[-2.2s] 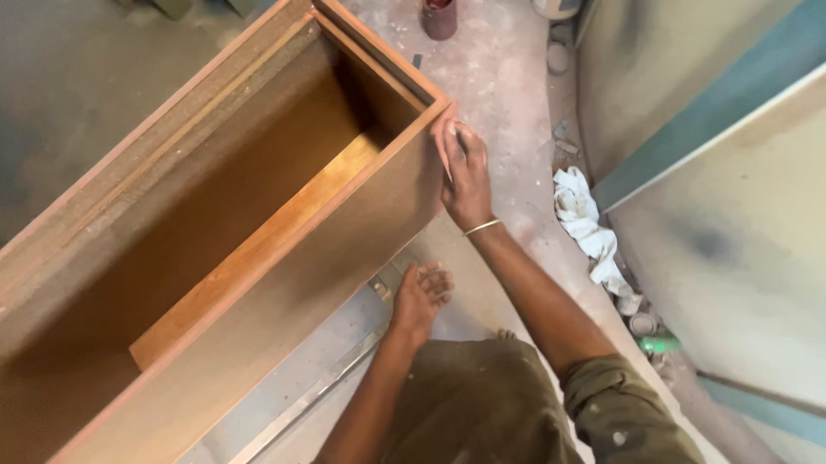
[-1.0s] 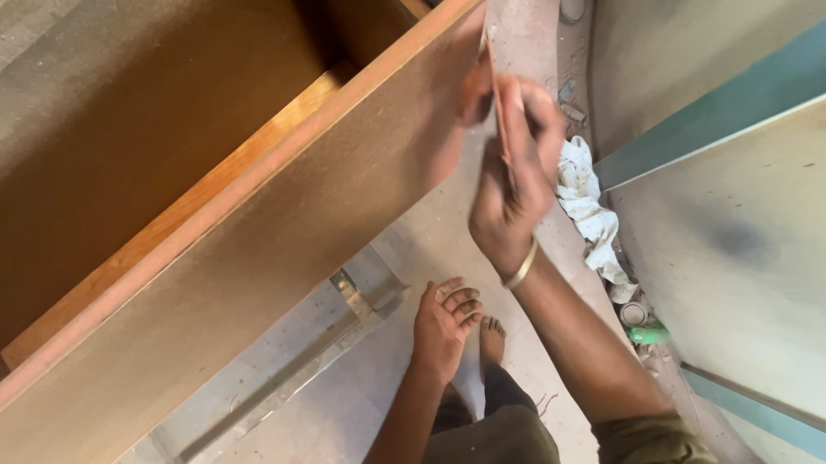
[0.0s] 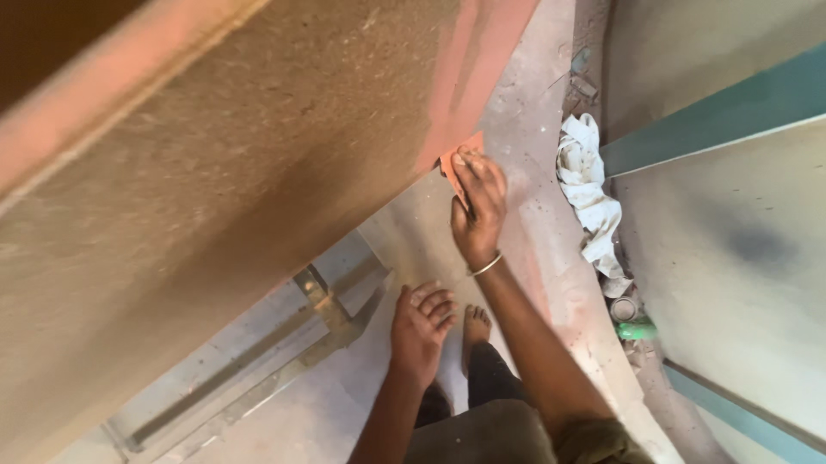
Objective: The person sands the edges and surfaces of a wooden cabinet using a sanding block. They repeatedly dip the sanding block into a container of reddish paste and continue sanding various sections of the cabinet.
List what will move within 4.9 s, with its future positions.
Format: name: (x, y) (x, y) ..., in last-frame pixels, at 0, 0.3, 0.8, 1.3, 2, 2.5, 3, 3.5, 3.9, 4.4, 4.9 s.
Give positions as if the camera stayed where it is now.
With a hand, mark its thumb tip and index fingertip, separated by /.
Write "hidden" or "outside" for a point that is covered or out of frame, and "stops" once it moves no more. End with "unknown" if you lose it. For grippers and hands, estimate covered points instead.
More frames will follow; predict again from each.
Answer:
flat putty scraper card coated in reddish paste: (462, 168) (431, 214) (382, 256) (398, 258) (366, 277) (369, 284) (365, 313) (307, 321) (384, 274) (393, 259) (379, 289)
left hand: (406, 288)/(437, 284) (388, 315)/(414, 314) (396, 340)/(412, 345) (336, 353)/(352, 350) (302, 364)/(319, 364) (302, 367)/(319, 365) (293, 364)/(306, 359) (275, 358)/(287, 357) (288, 359)/(302, 356) (285, 368)/(297, 364) (277, 368)/(289, 366)
right hand: (465, 192)/(458, 159) (438, 223)/(436, 210) (381, 252)/(381, 244) (402, 270)/(399, 256) (372, 288)/(369, 275) (377, 282)/(372, 278) (371, 316)/(366, 312) (301, 327)/(314, 294) (377, 289)/(380, 267) (398, 263)/(392, 273) (384, 294)/(374, 289)

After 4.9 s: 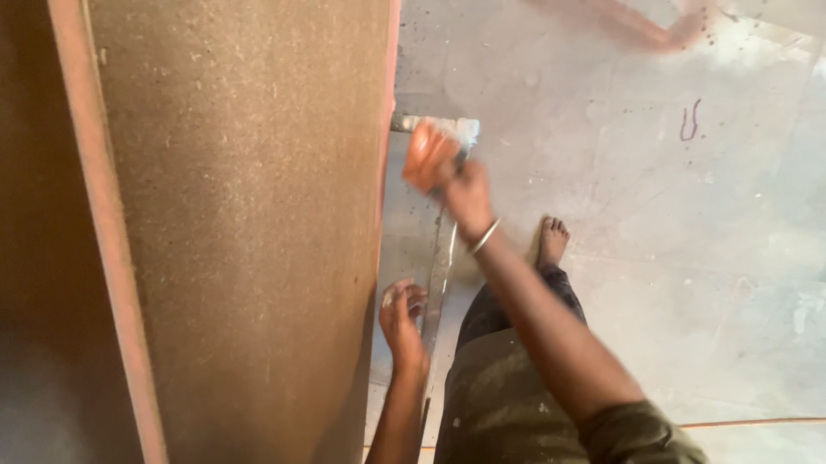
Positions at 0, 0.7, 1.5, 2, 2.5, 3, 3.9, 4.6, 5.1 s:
flat putty scraper card coated in reddish paste: (432, 159) (460, 60) (406, 146) (404, 190) (403, 117) (400, 168) (375, 209) (381, 463) outside
left hand: (400, 286)/(411, 282) (400, 295)/(409, 289) (409, 301)/(417, 294) (397, 315)/(410, 303) (389, 299)/(404, 281) (379, 303)/(394, 286) (379, 327)/(397, 311) outside/(368, 448) outside
right hand: (439, 159)/(428, 164) (471, 59)/(467, 54) (411, 161)/(404, 161) (408, 217)/(401, 198) (417, 130)/(404, 103) (401, 177)/(393, 162) (386, 211)/(376, 203) outside/(372, 450) outside

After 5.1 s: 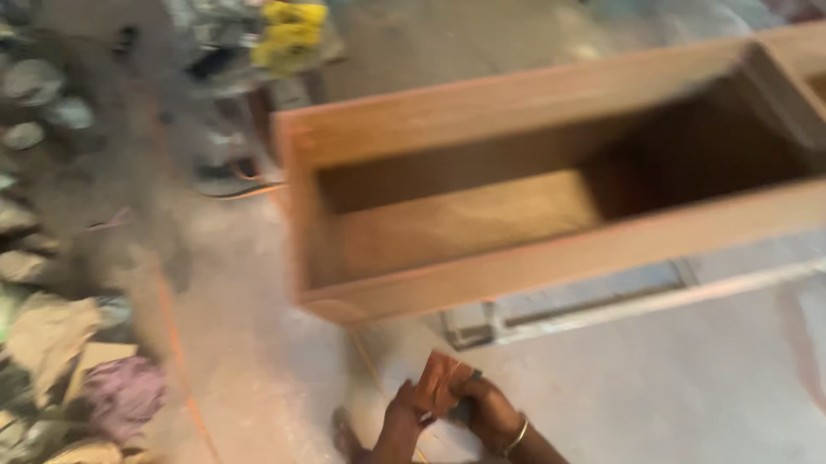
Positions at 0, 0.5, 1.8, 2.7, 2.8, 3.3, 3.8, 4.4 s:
flat putty scraper card coated in reddish paste: (445, 383) (251, 337) (280, 112) (375, 21) (379, 9) (386, 1) (365, 38) (360, 64)
left hand: (406, 384)/(427, 386) (219, 384)/(238, 369) (254, 102)/(283, 106) (360, 19)/(365, 12) (363, 14)/(368, 9) (367, 36)/(363, 43) (378, 71)/(360, 75) (375, 73)/(368, 81)
right hand: (460, 383)/(448, 375) (267, 347)/(258, 341) (279, 114)/(282, 108) (379, 13)/(369, 16) (382, 0)/(371, 5) outside (375, 39)/(366, 41) (360, 66)/(358, 70)

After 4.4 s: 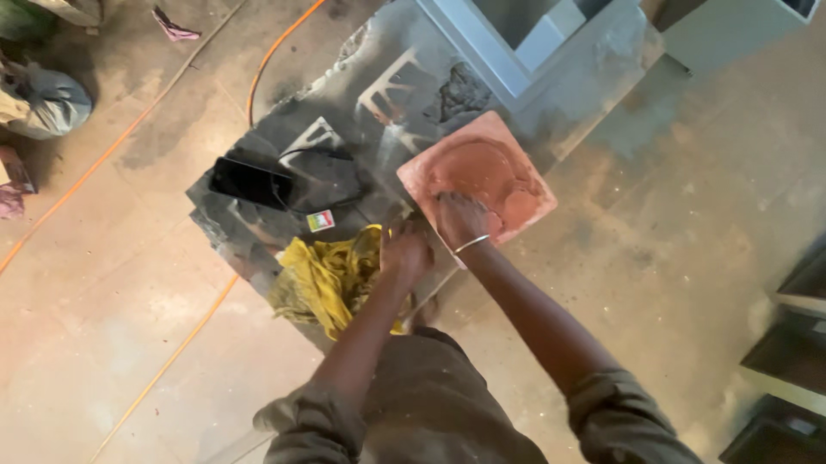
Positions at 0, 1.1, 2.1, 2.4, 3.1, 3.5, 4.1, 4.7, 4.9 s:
flat putty scraper card coated in reddish paste: (452, 204) (482, 204) (489, 278) (450, 284) (419, 289) (425, 293) (427, 301) (429, 309) (425, 320)
left hand: (427, 251)/(420, 233) (384, 246)/(385, 229) (302, 237)/(284, 184) (277, 232)/(272, 174) (285, 250)/(291, 195) (286, 247)/(289, 191) (302, 259)/(323, 222) (304, 257)/(324, 224) (289, 245)/(301, 214)
right hand: (444, 209)/(443, 200) (464, 211)/(463, 203) (495, 288)/(494, 263) (453, 295)/(459, 266) (423, 300)/(430, 277) (427, 305)/(433, 282) (429, 313)/(435, 288) (431, 325)/(435, 299) (422, 337)/(432, 308)

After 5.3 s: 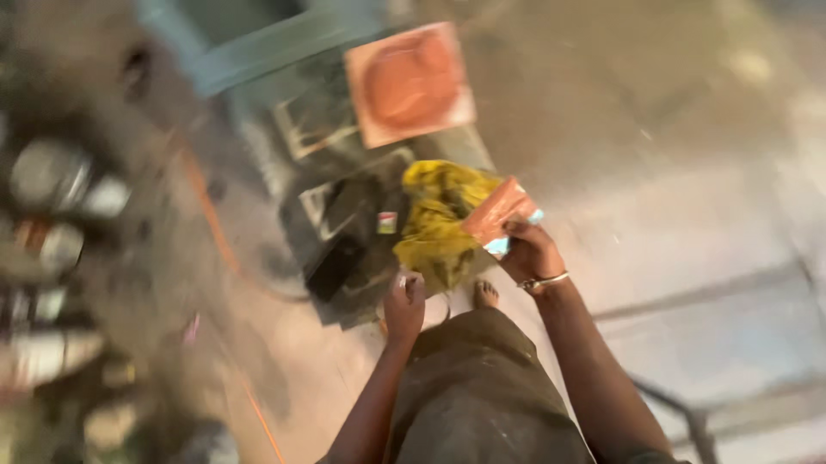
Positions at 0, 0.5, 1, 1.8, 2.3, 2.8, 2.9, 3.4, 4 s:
flat putty scraper card coated in reddish paste: (502, 217) (658, 380) outside outside outside outside outside outside outside
left hand: (419, 282)/(417, 280) (557, 314)/(558, 316) outside outside outside outside outside outside outside
right hand: (514, 229)/(503, 214) (665, 403)/(668, 366) outside outside outside outside outside outside outside

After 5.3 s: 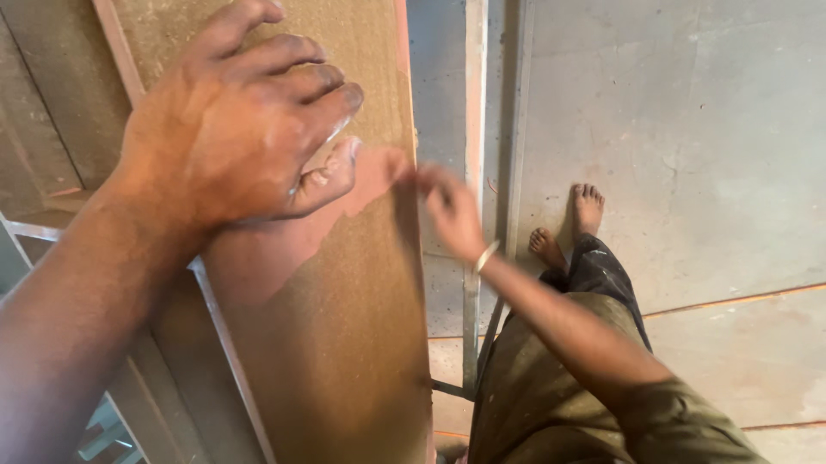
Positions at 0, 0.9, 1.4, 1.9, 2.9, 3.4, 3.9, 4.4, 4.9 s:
flat putty scraper card coated in reddish paste: (413, 178) (408, 101) (423, 176) (421, 117) (420, 272) (420, 251) (432, 281) (439, 277) (432, 277)
left hand: (346, 151)/(341, 97) (326, 160)/(330, 98) (321, 129)/(322, 92) (380, 268)/(403, 217) (363, 263)/(363, 240) (360, 249)/(354, 233) (356, 265)/(354, 242) (365, 275)/(368, 249) (380, 290)/(388, 257)
right hand: (430, 191)/(411, 174) (429, 123)/(406, 106) (433, 206)/(421, 182) (442, 145)/(424, 121) (427, 279)/(420, 250) (434, 259)/(417, 242) (441, 294)/(431, 262) (457, 284)/(433, 268) (441, 281)/(437, 261)

